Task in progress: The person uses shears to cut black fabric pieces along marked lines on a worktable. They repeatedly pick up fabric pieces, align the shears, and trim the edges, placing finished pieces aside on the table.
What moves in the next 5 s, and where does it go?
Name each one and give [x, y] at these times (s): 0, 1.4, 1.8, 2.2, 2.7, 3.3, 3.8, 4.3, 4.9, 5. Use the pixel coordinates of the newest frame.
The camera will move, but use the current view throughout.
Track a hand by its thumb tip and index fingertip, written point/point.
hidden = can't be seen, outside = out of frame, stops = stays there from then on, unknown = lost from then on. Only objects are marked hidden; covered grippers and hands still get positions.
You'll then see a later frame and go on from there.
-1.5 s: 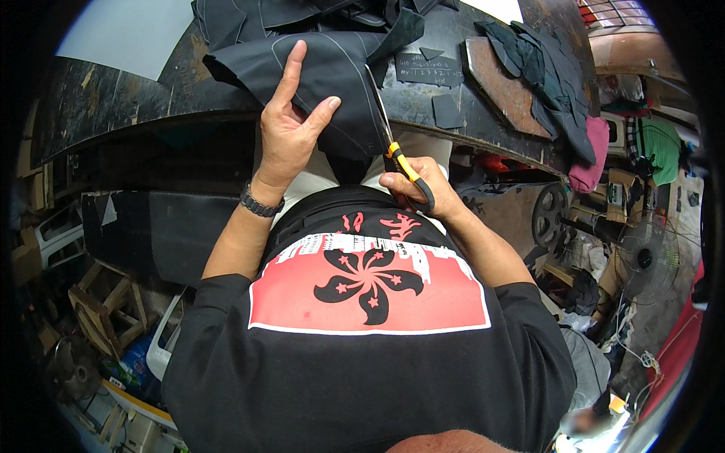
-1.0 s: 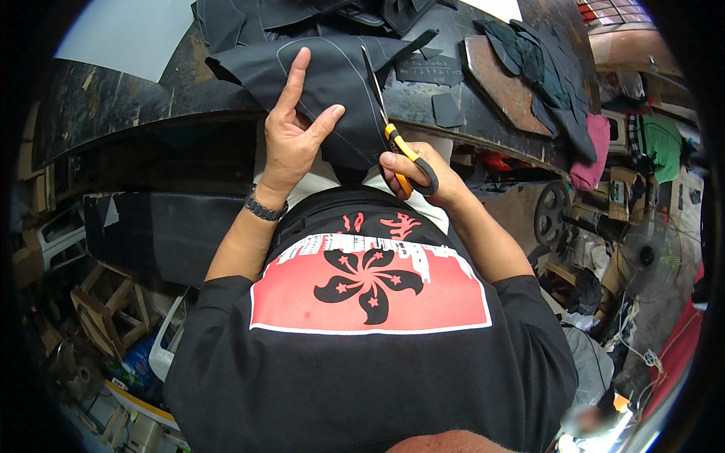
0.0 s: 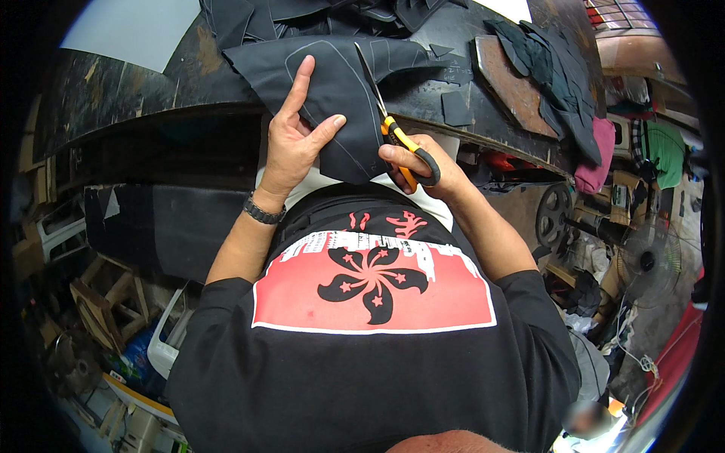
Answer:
yellow and black shears: [389, 123] [377, 113] [376, 116] [388, 95] [384, 117] [375, 112] [377, 117] [382, 100] [391, 103] [393, 103]
black fabric sheet with chalk outlines: hidden [342, 88] [336, 86] [338, 60] [364, 43] [348, 44] [352, 46] [352, 47] [346, 39] [346, 39]
right hand: [376, 149]/[395, 170] [372, 136]/[387, 160] [366, 144]/[389, 162] [370, 132]/[392, 143] [367, 156]/[392, 160] [361, 137]/[367, 153] [356, 143]/[366, 159] [370, 123]/[371, 144] [379, 133]/[390, 146] [384, 134]/[396, 147]

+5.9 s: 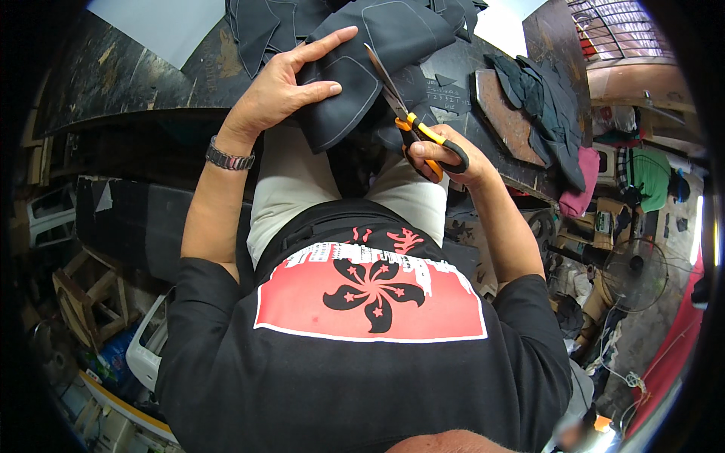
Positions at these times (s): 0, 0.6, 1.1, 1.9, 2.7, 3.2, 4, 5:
yellow and black shears: [407, 121] [422, 113] [563, 100] [533, 110] [403, 125] [419, 122] [407, 120] [404, 118]
black fabric sheet with chalk outlines: [362, 66] [371, 59] [618, 75] [557, 78] [397, 51] [426, 39] [428, 53] [422, 54]
left hand: [339, 89]/[352, 36] [345, 70]/[346, 13] [397, 140]/[411, 108] [442, 113]/[433, 75] [339, 110]/[357, 93] [404, 98]/[390, 44] [388, 55]/[394, 31] [390, 73]/[391, 47]
right hand: [409, 149]/[424, 164] [416, 144]/[434, 158] [540, 114]/[521, 113] [511, 120]/[497, 126] [384, 151]/[394, 165] [405, 146]/[399, 165] [387, 146]/[393, 159] [386, 140]/[389, 157]

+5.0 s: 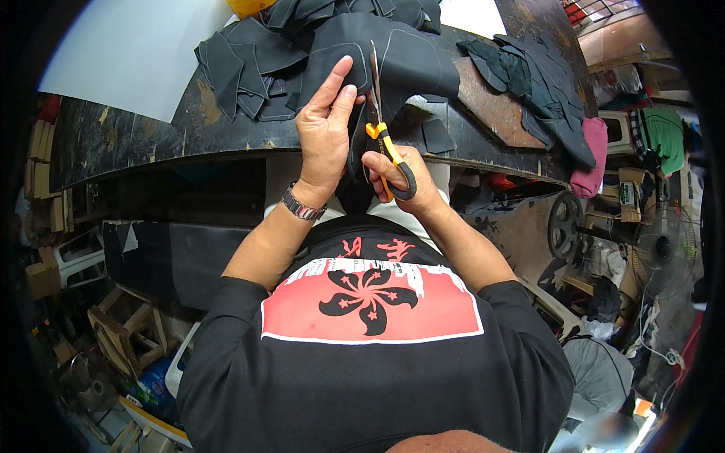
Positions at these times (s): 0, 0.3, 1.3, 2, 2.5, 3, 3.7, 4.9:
yellow and black shears: [377, 130] [380, 133] [388, 117] [390, 104] [387, 109] [388, 113] [394, 111] [402, 132]
black fabric sheet with chalk outlines: [379, 62] [380, 62] [367, 60] [364, 38] [362, 55] [363, 58] [366, 60] [364, 84]
left hand: [352, 90]/[348, 63] [350, 89]/[347, 63] [362, 93]/[350, 56] [369, 72]/[384, 46] [365, 82]/[369, 48] [364, 80]/[364, 45] [363, 84]/[360, 46] [368, 89]/[356, 52]
right hand: [361, 156]/[372, 171] [364, 158]/[377, 175] [370, 145]/[383, 160] [363, 132]/[371, 141] [367, 136]/[367, 146] [365, 141]/[372, 151] [375, 137]/[380, 147] [390, 158]/[398, 168]

